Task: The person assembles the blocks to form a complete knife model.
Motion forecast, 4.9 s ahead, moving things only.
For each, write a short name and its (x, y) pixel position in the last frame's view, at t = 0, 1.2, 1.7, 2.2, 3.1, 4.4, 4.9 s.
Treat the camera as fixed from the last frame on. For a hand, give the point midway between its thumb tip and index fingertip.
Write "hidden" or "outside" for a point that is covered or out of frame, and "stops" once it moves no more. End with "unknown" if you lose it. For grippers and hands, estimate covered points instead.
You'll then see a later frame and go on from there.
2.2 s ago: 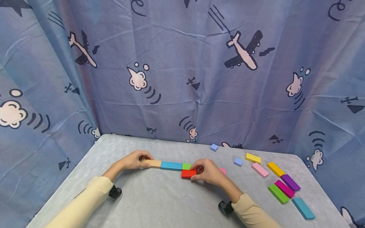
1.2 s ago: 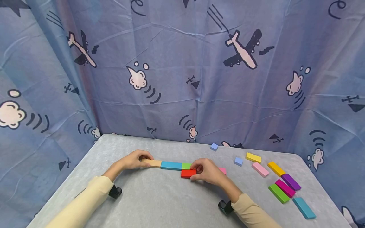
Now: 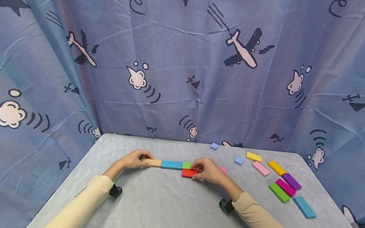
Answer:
green block: (279, 193) (279, 193) (279, 193) (279, 193) (279, 193) (274, 191) (260, 183)
right hand: (198, 174) (197, 173) (197, 172) (218, 169) (278, 183) (272, 188) (260, 181)

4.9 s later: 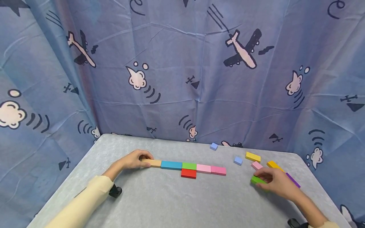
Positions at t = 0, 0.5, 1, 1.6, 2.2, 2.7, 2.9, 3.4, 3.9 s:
green block: (259, 183) (230, 172) (210, 167) (184, 169) (174, 169) stops
right hand: (259, 180) (232, 170) (212, 166) (186, 168) (176, 168) stops

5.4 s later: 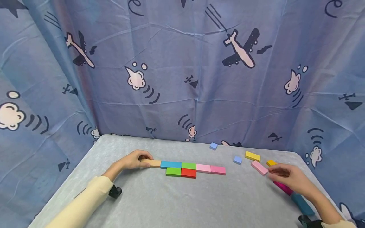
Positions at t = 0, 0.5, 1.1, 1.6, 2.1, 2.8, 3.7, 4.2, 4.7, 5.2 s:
magenta block: (283, 187) (283, 187) (283, 185) (272, 180) (245, 175) (213, 173) (183, 176) (173, 179) stops
right hand: (274, 173) (289, 182) (286, 185) (275, 179) (248, 174) (216, 173) (187, 176) (178, 179) stops

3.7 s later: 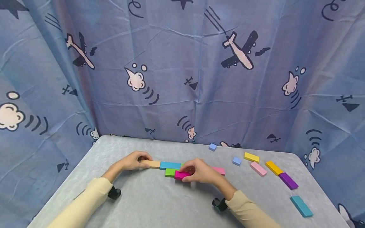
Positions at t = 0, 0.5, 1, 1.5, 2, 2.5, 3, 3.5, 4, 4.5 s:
magenta block: (182, 176) (173, 179) stops
right hand: (187, 176) (177, 180) (176, 180) (177, 180) (182, 178) (182, 178) (191, 174) (243, 174) (278, 187) (295, 194)

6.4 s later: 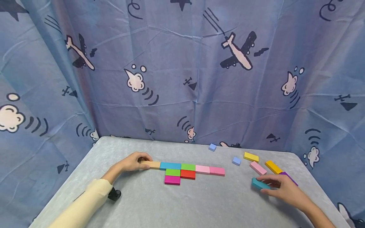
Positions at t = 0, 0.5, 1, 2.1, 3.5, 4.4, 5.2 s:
teal block: (261, 185) (235, 179) (214, 178) (190, 180) stops
right hand: (263, 184) (238, 178) (218, 177) (194, 181) (197, 181) (200, 179) (257, 175)

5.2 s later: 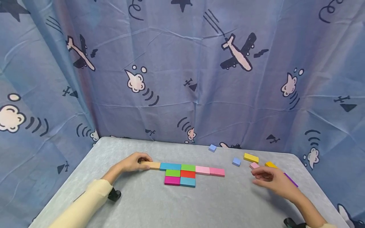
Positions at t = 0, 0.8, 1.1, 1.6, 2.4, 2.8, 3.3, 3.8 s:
purple block: (291, 180) (291, 180) (291, 180) (288, 181) (266, 176) (237, 181) (209, 184) (187, 186)
right hand: (257, 176) (294, 176) (292, 178) (291, 181) (269, 176) (243, 180) (215, 184) (193, 187)

